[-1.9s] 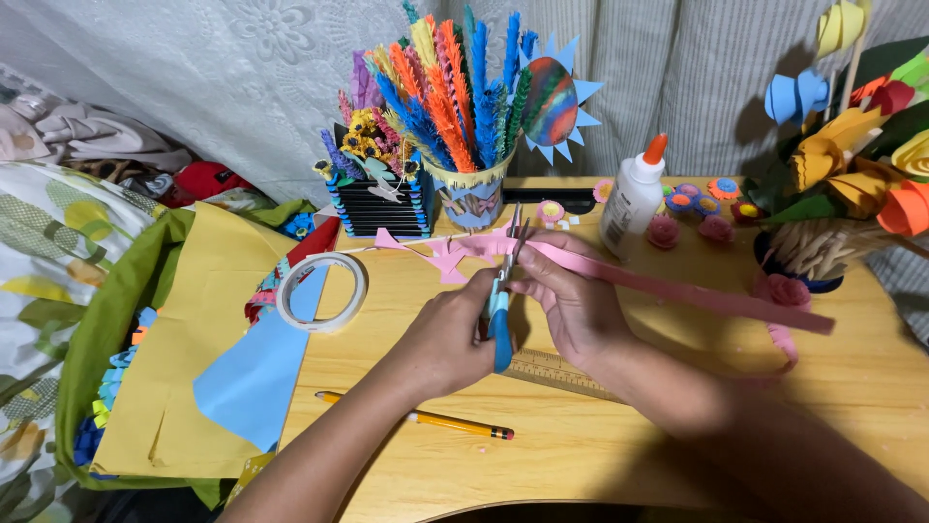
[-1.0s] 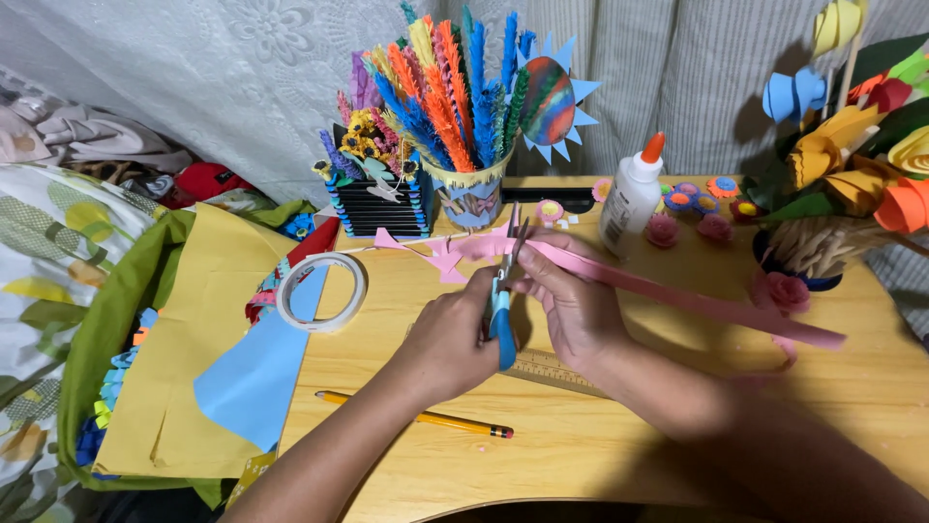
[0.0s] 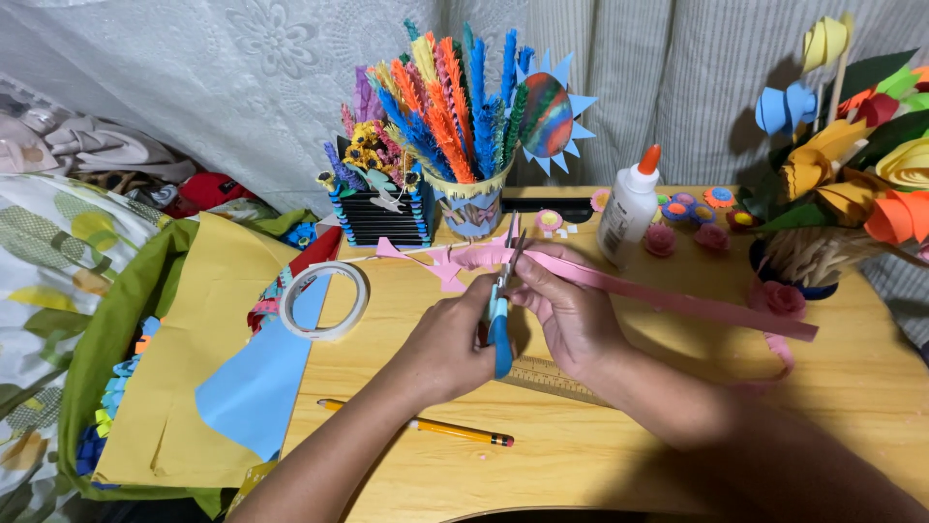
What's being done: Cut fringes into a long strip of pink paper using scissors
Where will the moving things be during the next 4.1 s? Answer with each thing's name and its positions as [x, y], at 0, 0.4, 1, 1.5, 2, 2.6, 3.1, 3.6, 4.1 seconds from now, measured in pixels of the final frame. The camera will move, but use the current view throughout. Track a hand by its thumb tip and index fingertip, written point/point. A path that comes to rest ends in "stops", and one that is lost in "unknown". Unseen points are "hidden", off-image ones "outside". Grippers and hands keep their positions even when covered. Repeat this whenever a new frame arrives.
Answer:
long pink paper strip: [624, 286] [629, 289] [617, 285] [614, 286] [613, 281] [612, 280] [615, 277] stops
left hand: [508, 340]/[509, 292] [508, 341]/[509, 297] [509, 342]/[508, 303] [509, 343]/[508, 309] [509, 341]/[510, 304] [511, 340]/[510, 310] [509, 338]/[506, 311] [499, 339]/[503, 307] [509, 339]/[506, 302]

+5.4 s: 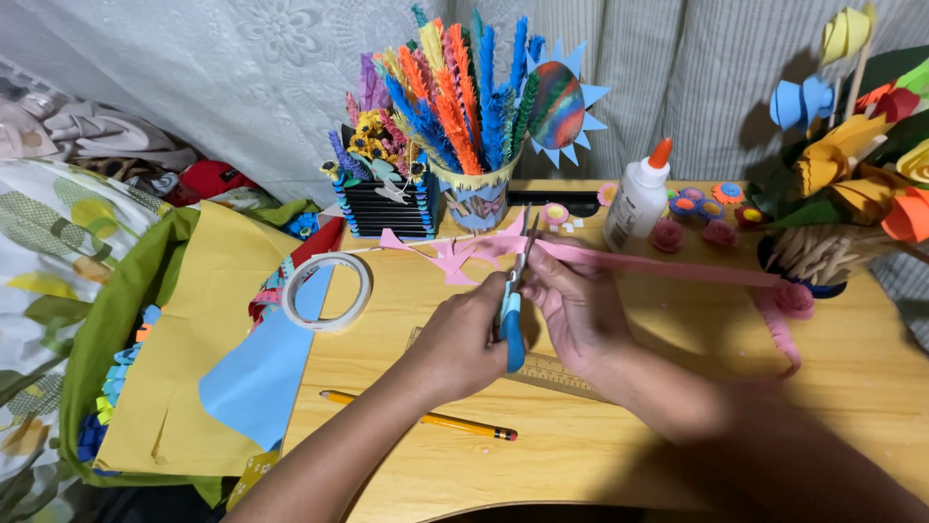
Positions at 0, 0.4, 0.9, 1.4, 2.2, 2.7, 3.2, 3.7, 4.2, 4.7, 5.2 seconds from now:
left hand: [520, 335]/[513, 312] [521, 340]/[513, 314] [521, 339]/[513, 314] [520, 337]/[517, 305] [520, 336]/[517, 299] [517, 337]/[516, 302] [519, 335]/[520, 292] stops

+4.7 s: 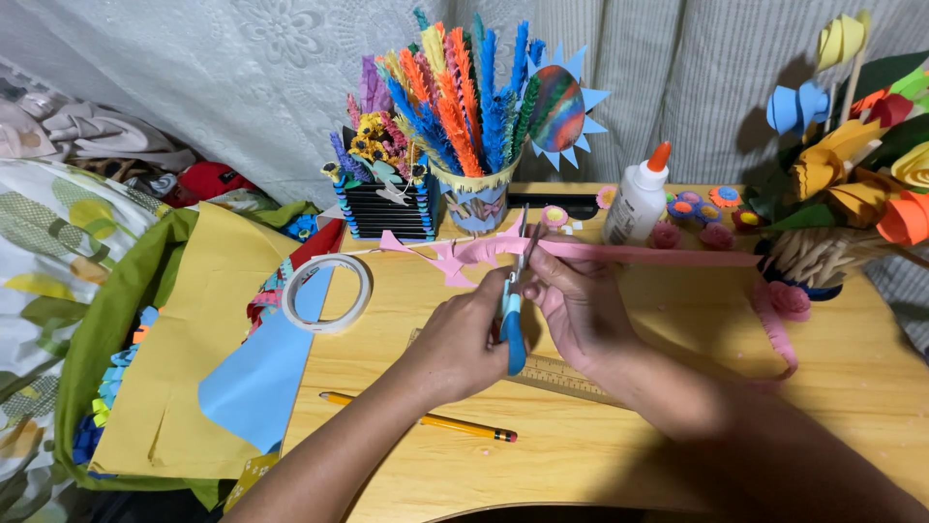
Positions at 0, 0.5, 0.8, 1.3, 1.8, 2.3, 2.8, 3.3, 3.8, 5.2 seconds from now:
left hand: [518, 338]/[522, 285] [515, 336]/[520, 289] [508, 334]/[514, 294] [509, 332]/[513, 297] [511, 331]/[517, 289] [508, 333]/[512, 295] stops

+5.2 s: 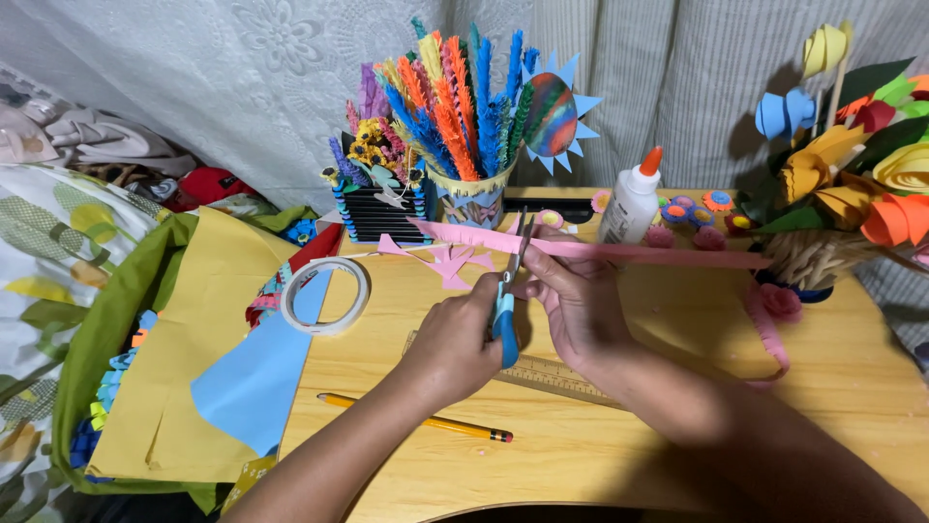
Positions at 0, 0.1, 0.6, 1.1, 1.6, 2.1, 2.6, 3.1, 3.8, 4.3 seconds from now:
left hand: [501, 334]/[503, 303] [511, 336]/[510, 301] [514, 335]/[515, 298] [508, 337]/[512, 297] [512, 344]/[519, 292] [514, 340]/[519, 292] [511, 341]/[519, 297] [513, 345]/[523, 296] [513, 346]/[518, 294] [514, 347]/[512, 305]
right hand: [516, 239]/[524, 237] [515, 244]/[518, 243] [515, 247]/[516, 247] [525, 246]/[528, 244] [522, 254]/[530, 250] [519, 253]/[527, 251] [515, 251]/[525, 251] [525, 248]/[533, 252] [533, 253]/[542, 251] [527, 258]/[538, 251]

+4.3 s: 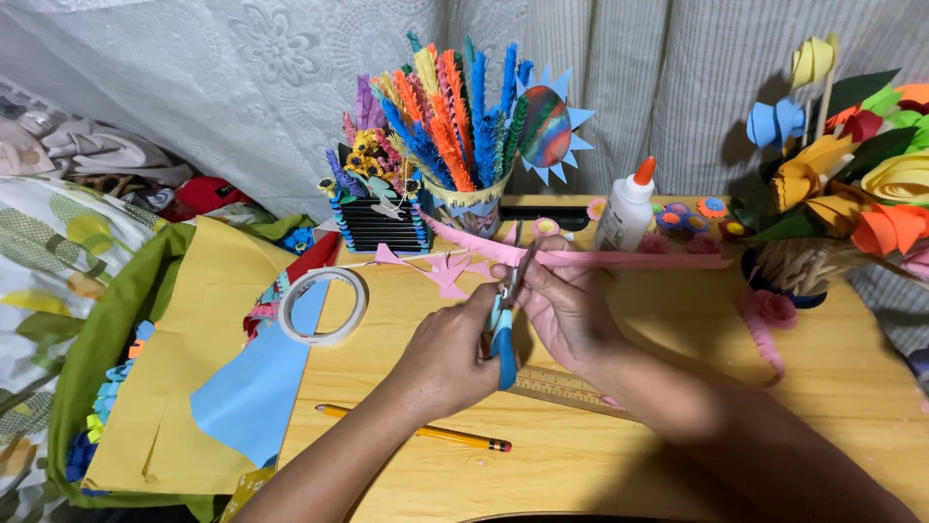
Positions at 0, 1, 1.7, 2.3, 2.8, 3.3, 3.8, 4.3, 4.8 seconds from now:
left hand: [509, 349]/[508, 307] [509, 347]/[502, 324] [510, 347]/[505, 321] [509, 347]/[506, 317] [513, 350]/[516, 301] [510, 348]/[515, 309] [505, 343]/[509, 315] stops

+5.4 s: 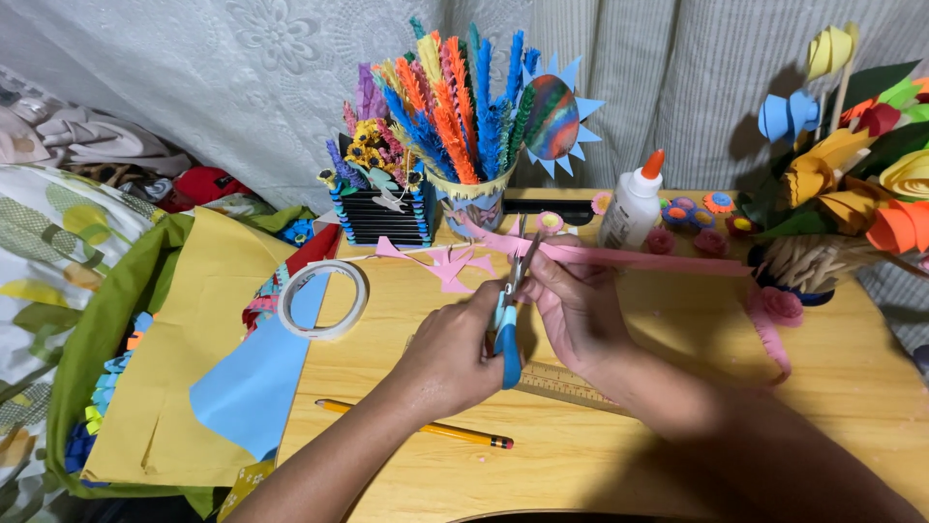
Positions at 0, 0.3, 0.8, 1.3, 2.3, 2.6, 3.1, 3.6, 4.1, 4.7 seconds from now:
right hand: [530, 252]/[537, 251] [523, 254]/[529, 253] [523, 254]/[528, 254] [521, 254]/[529, 253] [512, 251]/[522, 250] [519, 249]/[531, 250] [515, 246]/[528, 246] [514, 244]/[524, 246] [512, 247]/[520, 242] [508, 251]/[518, 244]

